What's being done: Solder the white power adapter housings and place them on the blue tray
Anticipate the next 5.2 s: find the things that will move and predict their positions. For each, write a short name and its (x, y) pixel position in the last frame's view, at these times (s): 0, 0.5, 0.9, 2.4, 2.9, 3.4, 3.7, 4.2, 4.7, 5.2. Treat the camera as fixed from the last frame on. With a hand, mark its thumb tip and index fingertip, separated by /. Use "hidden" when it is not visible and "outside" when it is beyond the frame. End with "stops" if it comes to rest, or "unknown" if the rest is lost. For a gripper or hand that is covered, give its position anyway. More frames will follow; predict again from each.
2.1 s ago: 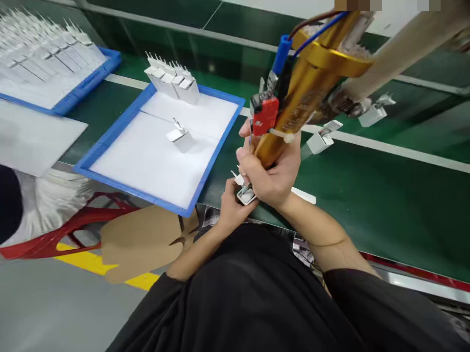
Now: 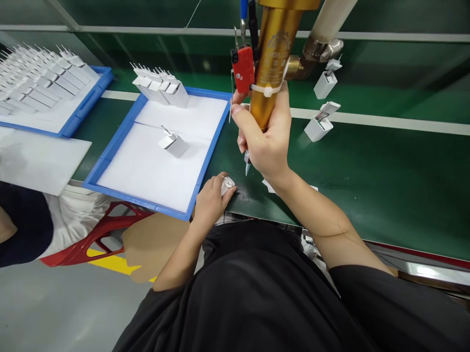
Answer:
gold dispensing gun with red switch: (270, 61) (274, 59) (276, 54) (263, 75) (249, 40) (260, 45) (284, 42) (268, 67) (259, 89) (259, 95)
white power adapter: (227, 186) (190, 154) (178, 147) hidden (145, 100) stops
white power adapter: (174, 145) (174, 145) (164, 143) hidden (134, 97) stops
white power adapter: (325, 84) (325, 84) (325, 84) (325, 84) (325, 84) (256, 150) (226, 179) (223, 192) stops
left hand: (233, 188)/(226, 175) (201, 164)/(188, 146) (189, 158)/(169, 126) unknown
right hand: (233, 101)/(245, 87) (235, 108)/(248, 93) (236, 114)/(249, 96) (232, 107)/(243, 104) (233, 85)/(237, 84) (244, 81)/(250, 78) (251, 84)/(261, 77) (230, 113)/(239, 105) (205, 149)/(228, 131) (210, 148)/(225, 128)

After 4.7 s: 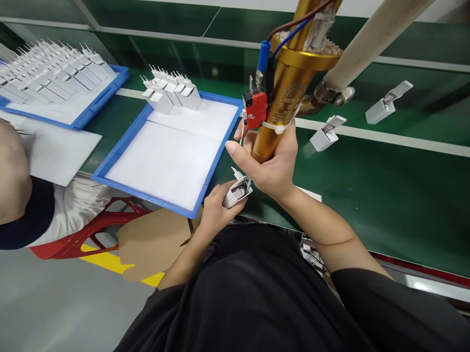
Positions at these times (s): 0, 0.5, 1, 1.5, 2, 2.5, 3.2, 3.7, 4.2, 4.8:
gold dispensing gun with red switch: (285, 98) (281, 103) (280, 103) (285, 106) (285, 105) (288, 92) (295, 84) (293, 84) (297, 73) (336, 35)
white power adapter: (237, 192) (238, 191) (239, 192) (247, 195) (246, 194) (239, 187) (237, 182) (237, 189) (211, 170) (182, 145)
left hand: (244, 200)/(238, 183) (244, 199)/(239, 183) (245, 198)/(239, 184) (257, 200)/(250, 187) (261, 199)/(249, 192) (249, 196)/(242, 183) (241, 187)/(240, 167) (243, 190)/(240, 181) (214, 166)/(206, 154) (237, 120)/(219, 72)
right hand: (229, 148)/(249, 133) (231, 147)/(246, 130) (224, 150)/(240, 135) (225, 156)/(247, 140) (235, 155)/(251, 135) (252, 141)/(256, 132) (249, 119)/(261, 109) (248, 121)/(260, 109) (255, 113)/(268, 100) (291, 83)/(301, 79)

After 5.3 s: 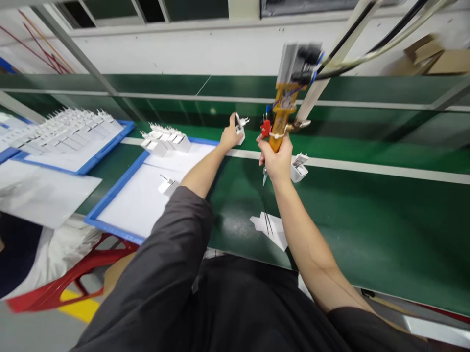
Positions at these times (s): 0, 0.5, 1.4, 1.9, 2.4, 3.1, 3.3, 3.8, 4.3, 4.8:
gold dispensing gun with red switch: (283, 112) (271, 128) (233, 168) (234, 163) (234, 164) (233, 172) (235, 173) (234, 173) (237, 164) (245, 155)
white power adapter: (240, 132) (220, 230) (216, 230) (216, 230) (216, 230) (230, 234) (229, 233) (229, 231) (217, 231) (217, 223)
left hand: (241, 137)/(234, 116) (223, 233)/(221, 210) (229, 232)/(223, 217) (229, 233)/(223, 218) (229, 234)/(223, 219) (246, 234)/(238, 222) (247, 233)/(235, 223) (247, 232)/(235, 220) (227, 231)/(224, 220) (228, 223)/(226, 209)
right hand: (258, 141)/(266, 137) (247, 148)/(257, 140) (196, 200)/(212, 182) (206, 192)/(212, 182) (204, 194)/(212, 183) (195, 206)/(211, 188) (202, 202)/(209, 188) (200, 204)/(210, 188) (207, 189)/(221, 168) (215, 174)/(226, 154)

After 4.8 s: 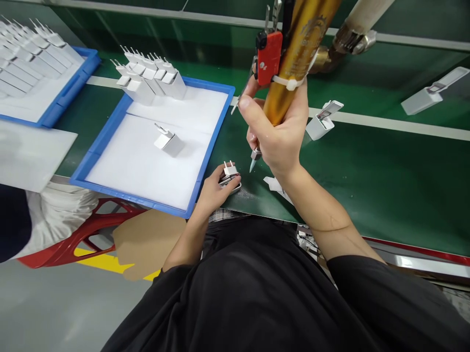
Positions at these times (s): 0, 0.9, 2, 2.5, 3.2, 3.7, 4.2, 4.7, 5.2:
gold dispensing gun with red switch: (300, 54) (290, 52) (309, 36) (358, 64) (338, 64) (294, 33) (283, 77) (285, 83) (287, 82)
white power adapter: (230, 179) (232, 180) (175, 146) stops
white power adapter: (422, 100) (422, 100) (422, 100) (422, 100) (329, 105) (252, 190) (228, 189) stops
right hand: (246, 91)/(256, 67) (242, 96)/(247, 80) (286, 90)/(285, 100) (338, 106)/(346, 122) (307, 107)/(327, 125) (251, 74)/(257, 76) (215, 141)/(243, 110) (221, 140)/(248, 117) (222, 138)/(245, 116)

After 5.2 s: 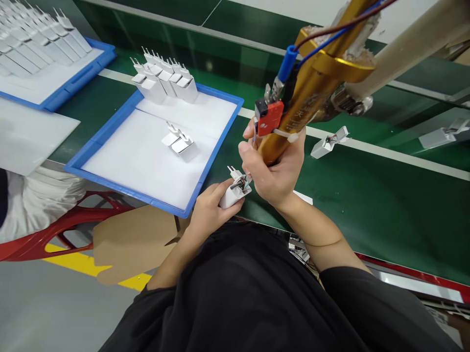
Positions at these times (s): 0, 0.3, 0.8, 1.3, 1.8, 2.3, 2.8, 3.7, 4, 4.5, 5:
gold dispensing gun with red switch: (305, 103) (307, 102) (309, 108) (318, 111) (320, 112) (311, 98) (313, 85) (313, 78) (313, 78) (310, 75) (313, 72)
white power adapter: (235, 191) (236, 191) (237, 190) (246, 195) (248, 194) (237, 185) (228, 190) (228, 190) (230, 188) (230, 188) (194, 153)
left hand: (240, 199)/(236, 184) (241, 200)/(236, 183) (242, 199)/(238, 184) (259, 199)/(247, 185) (263, 198)/(247, 183) (245, 195)/(235, 180) (239, 194)/(233, 178) (235, 192)/(228, 182) (236, 194)/(229, 178) (237, 194)/(229, 175) (201, 157)/(185, 129)
right hand: (242, 142)/(262, 126) (244, 141)/(262, 122) (228, 152)/(263, 115) (225, 161)/(240, 131) (235, 156)/(260, 115) (259, 149)/(276, 132) (272, 117)/(288, 99) (275, 111)/(279, 100) (273, 109)/(280, 97) (269, 115)/(277, 104) (263, 125)/(280, 105)

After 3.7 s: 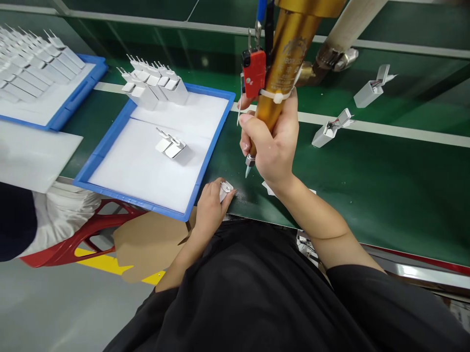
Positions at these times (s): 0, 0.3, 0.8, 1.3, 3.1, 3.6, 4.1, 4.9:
gold dispensing gun with red switch: (286, 64) (287, 64) (283, 61) (288, 56) (271, 58) (309, 19) (314, 26) (278, 71)
white power adapter: (167, 146) (167, 146) (167, 146) (167, 146) (137, 87) (139, 92) stops
white power adapter: (177, 152) (177, 152) (177, 152) hidden (148, 93) (153, 96) stops
white power adapter: (225, 191) (227, 188) (228, 187) (187, 156) (160, 100) (168, 99) stops
white power adapter: (369, 94) (369, 94) (369, 94) (369, 94) (369, 94) hidden hidden (232, 187)
left hand: (233, 192)/(225, 182) (234, 193)/(226, 178) (235, 194)/(225, 175) (195, 160)/(175, 133) (168, 107)/(120, 64) unknown
right hand: (248, 108)/(256, 93) (247, 106)/(257, 90) (243, 113)/(255, 98) (243, 123)/(258, 99) (245, 96)/(253, 90) (287, 58)/(287, 58) (285, 65)/(288, 66) (233, 117)/(248, 103)

